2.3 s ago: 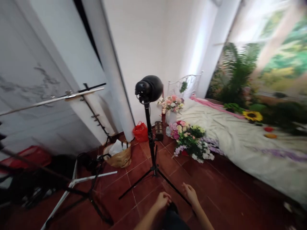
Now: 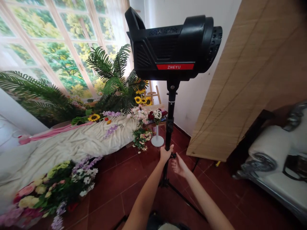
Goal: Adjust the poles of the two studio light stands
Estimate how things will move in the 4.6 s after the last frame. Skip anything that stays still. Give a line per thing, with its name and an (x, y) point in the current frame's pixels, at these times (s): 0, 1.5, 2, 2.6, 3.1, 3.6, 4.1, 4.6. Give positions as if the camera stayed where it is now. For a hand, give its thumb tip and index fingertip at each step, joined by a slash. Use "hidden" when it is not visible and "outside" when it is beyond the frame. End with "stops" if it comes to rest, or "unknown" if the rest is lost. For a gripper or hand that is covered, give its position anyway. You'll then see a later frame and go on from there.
light stand with boxy black ZHEYU lamp: (170, 123) (170, 123) (170, 120) (170, 119) (169, 134) stops
left hand: (173, 145)/(173, 150) (172, 145)/(172, 151) (173, 147)/(172, 150) (173, 149)/(170, 150) (171, 151)/(170, 149) stops
right hand: (175, 153)/(174, 162) (172, 154)/(174, 159) (163, 135)/(171, 125) (162, 129)/(165, 127) (162, 143)/(167, 139) (162, 147)/(165, 142) (172, 155)/(172, 150) (176, 157)/(176, 154)

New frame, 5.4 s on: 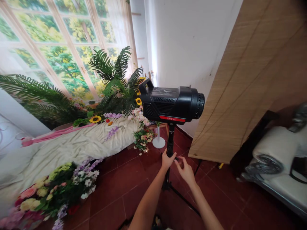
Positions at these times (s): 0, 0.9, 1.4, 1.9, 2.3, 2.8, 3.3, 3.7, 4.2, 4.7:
light stand with boxy black ZHEYU lamp: (171, 139) (171, 139) (170, 138) (170, 139) (171, 142) (173, 147) hidden hidden hidden hidden
right hand: (177, 162)/(178, 160) (178, 157)/(177, 161) (177, 161)/(177, 161) (180, 158)/(180, 163) (182, 158)/(181, 164) (181, 163)/(182, 168) unknown

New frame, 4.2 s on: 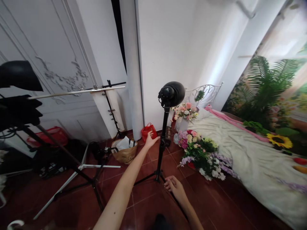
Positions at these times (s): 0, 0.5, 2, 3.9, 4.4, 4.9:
light stand with rounded black lamp: (164, 134) hidden (166, 127) (166, 131) stops
right hand: (168, 179)/(166, 181) (172, 148)/(171, 150) (165, 141)/(165, 144) (168, 147)/(164, 144) (168, 143)/(165, 142) (167, 144)/(164, 141)

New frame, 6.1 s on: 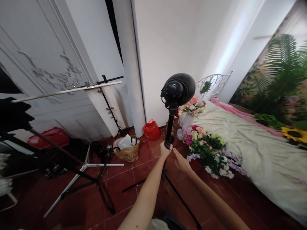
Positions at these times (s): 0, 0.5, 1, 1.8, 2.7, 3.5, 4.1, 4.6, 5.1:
light stand with rounded black lamp: (169, 133) (169, 131) (169, 130) (173, 112) (171, 119) stops
right hand: (177, 161)/(173, 152) (163, 147)/(167, 139) (164, 140)/(164, 139) (165, 116)/(167, 116) (171, 147)/(172, 138) (172, 152)/(172, 145) (173, 147)/(171, 146) (174, 148)/(170, 147) (171, 144)/(173, 151)

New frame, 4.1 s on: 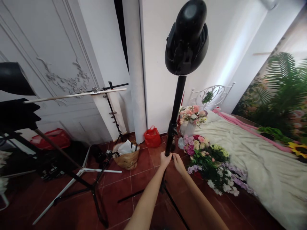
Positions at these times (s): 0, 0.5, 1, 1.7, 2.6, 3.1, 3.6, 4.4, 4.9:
light stand with rounded black lamp: (172, 128) (172, 128) (172, 128) (172, 128) (172, 128) (171, 128) (172, 128) (174, 124) (186, 176)
left hand: (172, 154)/(171, 155) (172, 154)/(171, 155) (172, 153)/(171, 156) (172, 154)/(172, 156) (173, 153)/(171, 156) (173, 153)/(171, 156) (174, 153)/(172, 156) (176, 157)/(172, 154) outside

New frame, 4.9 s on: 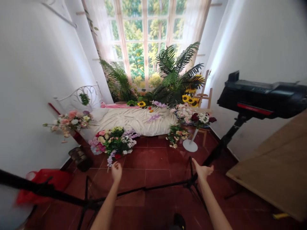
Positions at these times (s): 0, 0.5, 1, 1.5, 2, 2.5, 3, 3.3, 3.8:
light stand with boxy black ZHEYU lamp: (225, 141) (220, 140) (219, 137) (220, 136) (220, 136) (219, 135) (219, 134) (220, 134) (228, 129)
left hand: (120, 163)/(118, 162) (208, 141)/(204, 134) (231, 144)/(226, 147) stops
right hand: (193, 158)/(212, 165) (213, 152)/(218, 151) (230, 153)/(225, 153) (230, 150)/(229, 157) (231, 151)/(234, 154) (228, 156)/(229, 156) (235, 151)/(232, 157) (234, 153)/(234, 151) (234, 127)/(245, 120)

